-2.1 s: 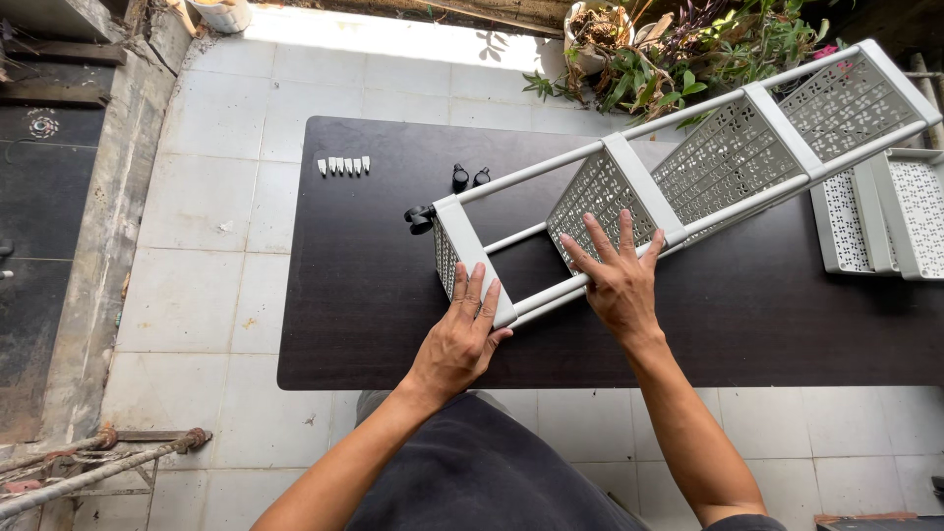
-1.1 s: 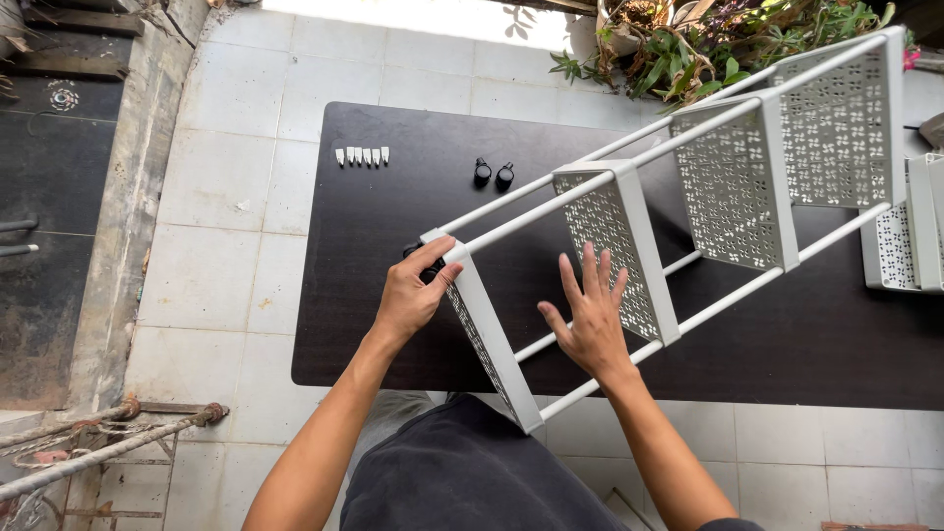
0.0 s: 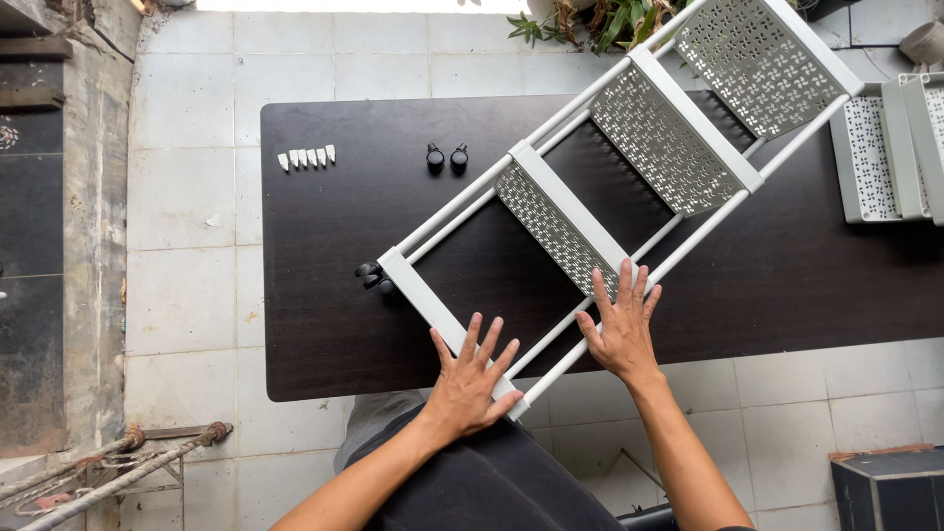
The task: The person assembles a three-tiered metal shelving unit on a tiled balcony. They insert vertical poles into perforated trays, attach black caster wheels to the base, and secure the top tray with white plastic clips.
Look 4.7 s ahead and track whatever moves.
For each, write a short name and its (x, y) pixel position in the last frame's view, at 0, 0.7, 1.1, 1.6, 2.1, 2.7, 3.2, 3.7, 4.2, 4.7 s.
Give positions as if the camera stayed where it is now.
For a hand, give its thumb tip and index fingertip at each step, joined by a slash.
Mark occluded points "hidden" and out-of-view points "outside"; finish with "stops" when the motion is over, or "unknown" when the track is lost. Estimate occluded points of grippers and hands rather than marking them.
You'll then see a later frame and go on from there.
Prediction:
white tiered shelving unit: (612, 199) (595, 187) (604, 172) (652, 202) (636, 189) (647, 177) (646, 161) (658, 149) (644, 177) (644, 177)
black caster wheel: (435, 158) (435, 158) (435, 158) (435, 158) (435, 158) (435, 158) (435, 158) (435, 158) (435, 158) (410, 166)
left hand: (521, 396)/(514, 342) (514, 401)/(513, 362) (522, 405)/(521, 379) (488, 379)/(492, 345) (383, 233)/(405, 220) (401, 179)/(432, 178) (390, 192)/(402, 169) (404, 210)/(406, 182) (348, 188)/(356, 176) (375, 166)/(383, 151)
right hand: (577, 317)/(595, 272) (572, 290)/(601, 252) (587, 278)/(616, 243) (581, 240)/(599, 198) (515, 186)/(535, 134) (524, 200)/(563, 166) (505, 292)/(527, 241) (484, 292)/(504, 237) (324, 241)/(336, 200) (369, 164)/(389, 141)

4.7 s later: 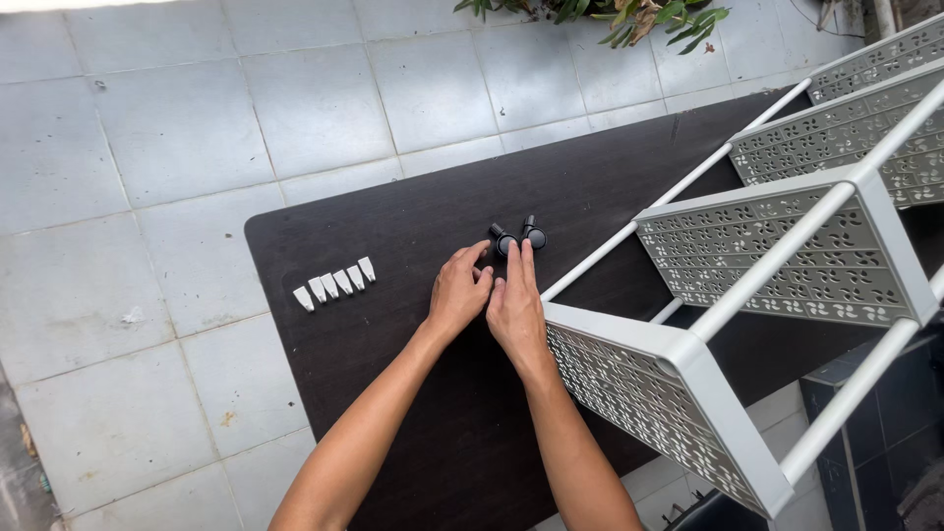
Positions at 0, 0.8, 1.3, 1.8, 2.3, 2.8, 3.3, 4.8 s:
black caster wheel: (504, 243) (498, 262) (592, 445) outside (697, 526) (686, 516) (696, 525) (705, 526)
left hand: (489, 269)/(486, 242) (501, 286)/(494, 254) (601, 490)/(600, 433) outside/(705, 526) outside/(710, 521) (685, 530)/(682, 497) stops
right hand: (500, 278)/(514, 241) (507, 296)/(513, 263) (612, 515)/(633, 489) outside outside outside/(760, 498) outside/(758, 504) outside/(771, 495)

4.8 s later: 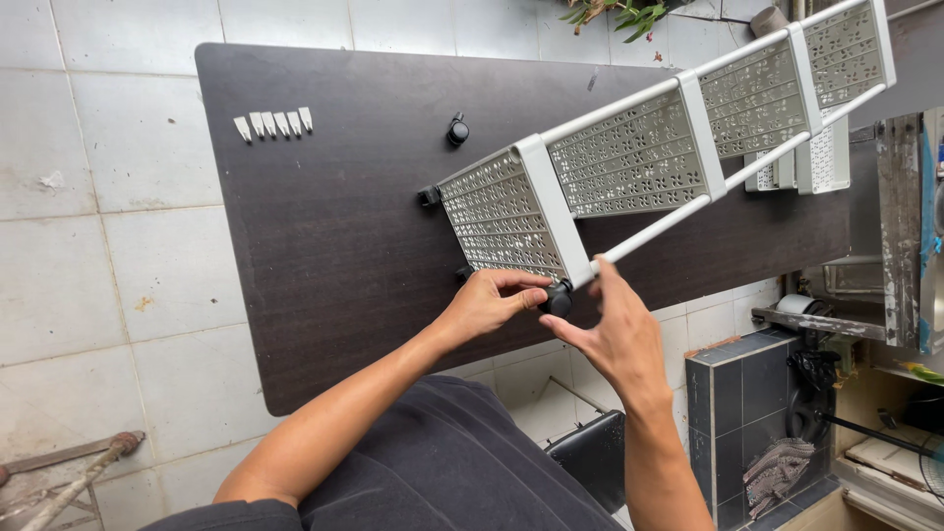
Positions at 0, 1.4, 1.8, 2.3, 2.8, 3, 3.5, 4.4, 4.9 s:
black caster wheel: (558, 299) hidden (551, 261) stops
black caster wheel: (457, 131) (465, 113) (438, 118) (463, 154) (501, 158) (503, 164) (496, 168) stops
left hand: (542, 295)/(550, 282) (453, 98)/(456, 81) (436, 108)/(433, 81) (457, 147)/(457, 112) (489, 146)/(494, 115) (487, 148)/(497, 118) (468, 136)/(485, 107) stops
right hand: (549, 319)/(605, 256) (443, 81)/(472, 84) (421, 106)/(434, 85) (448, 159)/(466, 122) (483, 165)/(504, 127) (485, 167)/(508, 126) (477, 166)/(517, 121) (470, 160)/(511, 110) (472, 158)/(512, 111)

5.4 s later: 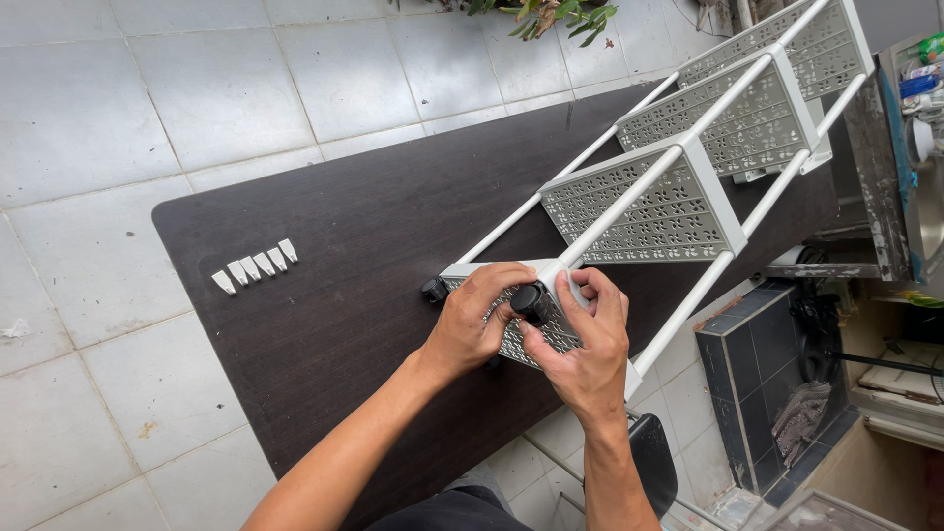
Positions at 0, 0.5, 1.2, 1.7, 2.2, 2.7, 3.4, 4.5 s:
white tiered shelving unit: (676, 180) (679, 179) (662, 183) (663, 181) (655, 171) (664, 177) (655, 169) (645, 161)
black caster wheel: (531, 302) (538, 300) (512, 291) (548, 299) (561, 294) (562, 289) (558, 290) (570, 324)
left hand: (509, 306)/(529, 276) (516, 304)/(530, 279) (501, 273)/(501, 281) (515, 258)/(522, 275) (521, 253)/(533, 275) (521, 251)/(530, 277) (515, 251)/(529, 264) (585, 481)/(581, 445)
right hand: (523, 332)/(557, 279) (527, 327)/(560, 274) (545, 331)/(554, 281) (558, 330)/(569, 242) (560, 313)/(572, 254) (562, 293)/(574, 261) (552, 287)/(566, 257) (635, 401)/(637, 350)

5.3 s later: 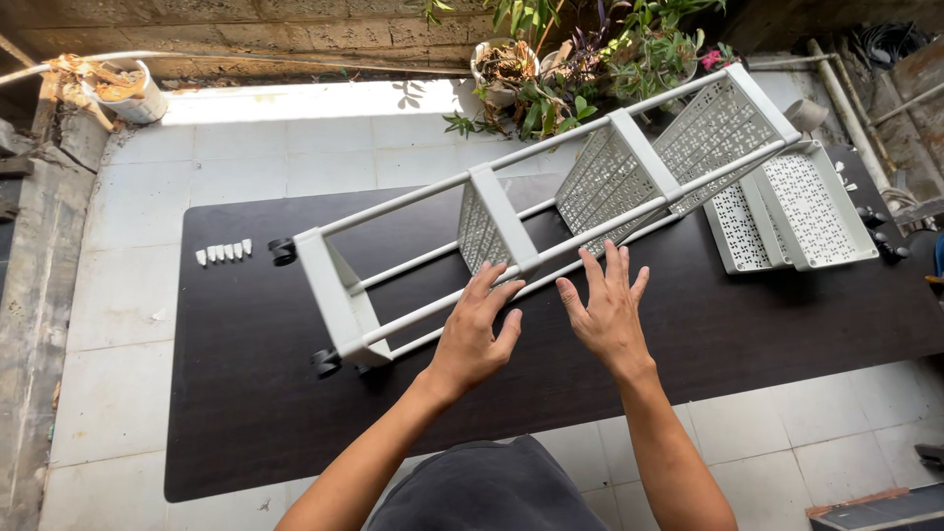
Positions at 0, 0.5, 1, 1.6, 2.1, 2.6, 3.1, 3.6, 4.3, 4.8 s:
white tiered shelving unit: (553, 214) (512, 215) (511, 216) (520, 201) (486, 174) (419, 154) (445, 160) (424, 182) (403, 176) (415, 160)
left hand: (518, 317)/(520, 285) (565, 266)/(583, 218) (508, 257)/(552, 221) (490, 258)/(525, 237) (420, 270)/(444, 247) (308, 272)/(319, 246) (320, 279)/(307, 253) (313, 298)/(259, 259) (215, 173)/(190, 164) (215, 136)/(190, 122)
right hand: (561, 283)/(585, 251) (617, 216)/(669, 182) (610, 198)/(663, 161) (604, 180)/(688, 135) (528, 148)/(652, 68) (351, 132)/(358, 37) (301, 166)/(247, 133) (284, 216)/(191, 200) (570, 118)/(672, 44) (589, 87)/(615, 34)

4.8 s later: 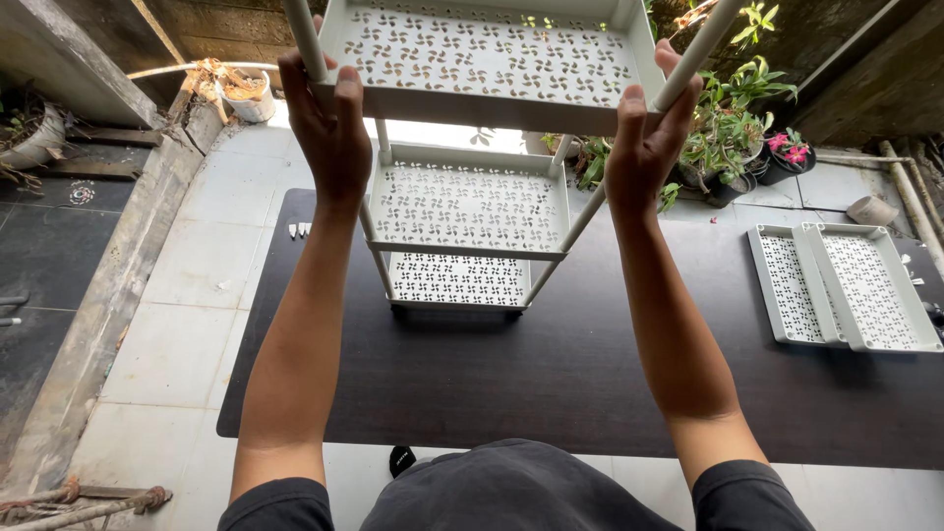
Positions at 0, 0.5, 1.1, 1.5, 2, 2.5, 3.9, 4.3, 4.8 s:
white tiered shelving unit: (475, 155) (465, 172) (479, 190) stops
small white plastic clip: (313, 221) (313, 221) (313, 221) (313, 221) (325, 238) (297, 231) (299, 372) (301, 377) (318, 333)
left hand: (347, 79)/(333, 67) (337, 105)/(285, 64) (261, 230)/(264, 218) (326, 264)/(323, 241) (333, 256)/(332, 239) (312, 247)/(302, 230) (318, 388)/(311, 368) (320, 394)/(314, 373) (339, 353)/(333, 325)
right hand: (632, 95)/(657, 55) (619, 105)/(709, 67) (305, 279)/(303, 264) (334, 257)/(340, 250) (330, 249)/(338, 247) (310, 242)/(312, 242) (315, 385)/(319, 383) (317, 390)/(321, 388) (335, 353)/(336, 346)

